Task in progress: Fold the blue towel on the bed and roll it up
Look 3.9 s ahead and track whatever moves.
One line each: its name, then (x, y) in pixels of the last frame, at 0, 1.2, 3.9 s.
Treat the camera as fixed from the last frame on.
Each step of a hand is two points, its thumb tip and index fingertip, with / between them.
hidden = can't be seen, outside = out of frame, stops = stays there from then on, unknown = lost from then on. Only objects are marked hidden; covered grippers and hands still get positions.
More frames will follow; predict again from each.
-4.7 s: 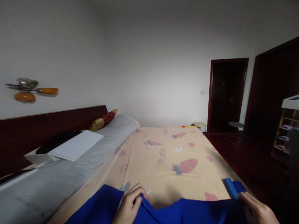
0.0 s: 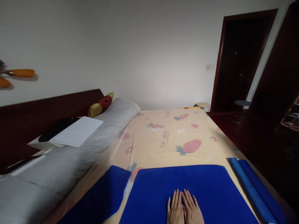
blue towel: (182, 194) (185, 194) (186, 183)
left hand: (182, 207)/(181, 192) (179, 206)/(181, 191) (190, 190)/(188, 179)
right hand: (183, 208)/(181, 194) (231, 217)/(223, 203) (217, 187)/(219, 175)

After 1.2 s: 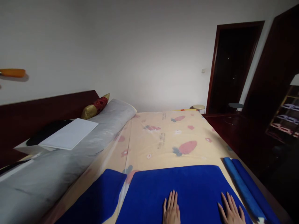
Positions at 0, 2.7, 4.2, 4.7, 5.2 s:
blue towel: (181, 195) (182, 183) hidden (179, 185) (177, 182)
left hand: (175, 206)/(177, 192) (186, 190)/(184, 179) unknown
right hand: (225, 214)/(217, 202) (211, 186)/(214, 175) unknown

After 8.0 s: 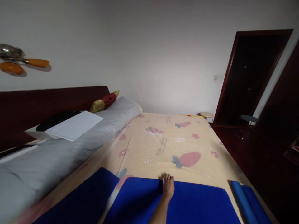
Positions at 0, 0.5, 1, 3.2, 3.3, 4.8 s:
left hand: (171, 181)/(174, 179) (171, 182)/(174, 179) (152, 163)/(151, 162) unknown

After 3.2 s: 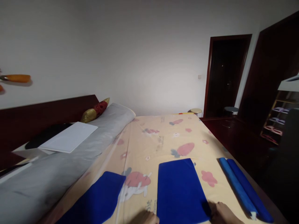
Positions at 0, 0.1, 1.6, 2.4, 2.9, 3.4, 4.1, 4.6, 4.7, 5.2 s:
blue towel: (180, 189) (180, 189) (181, 188) (177, 177) (177, 178) (179, 183) (181, 191) stops
right hand: (216, 218)/(215, 221) (212, 214)/(213, 217) (183, 197)/(183, 185) (186, 165)/(187, 158) (183, 168)/(184, 162) (183, 202)/(181, 190) (184, 216)/(180, 202) unknown

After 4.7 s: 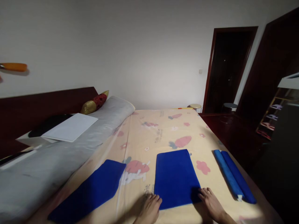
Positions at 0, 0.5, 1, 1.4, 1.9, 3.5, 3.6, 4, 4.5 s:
blue towel: (176, 177) (176, 176) (176, 177) (176, 177) (177, 183) stops
left hand: (158, 207)/(162, 202) (153, 210)/(160, 204) (151, 208)/(156, 209) (150, 209)/(155, 209) (148, 215)/(152, 213) (162, 212)/(166, 206) (163, 215)/(171, 208) outside/(174, 210) (165, 222)/(170, 209)
right hand: (203, 200)/(197, 196) (208, 200)/(201, 196) (207, 199)/(201, 196) (207, 198)/(201, 196) (209, 207)/(208, 208) unknown

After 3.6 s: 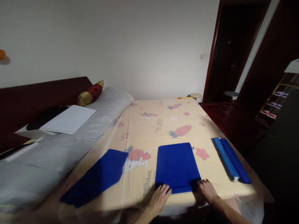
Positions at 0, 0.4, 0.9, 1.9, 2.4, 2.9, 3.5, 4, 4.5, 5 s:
left hand: (164, 196)/(171, 190) (169, 205)/(174, 191) (167, 202)/(171, 191) (158, 197)/(165, 191) (155, 196)/(160, 194) (154, 192)/(158, 190) (163, 191)/(165, 190) (165, 195)/(176, 187) (171, 205)/(177, 186) (169, 199)/(173, 184)

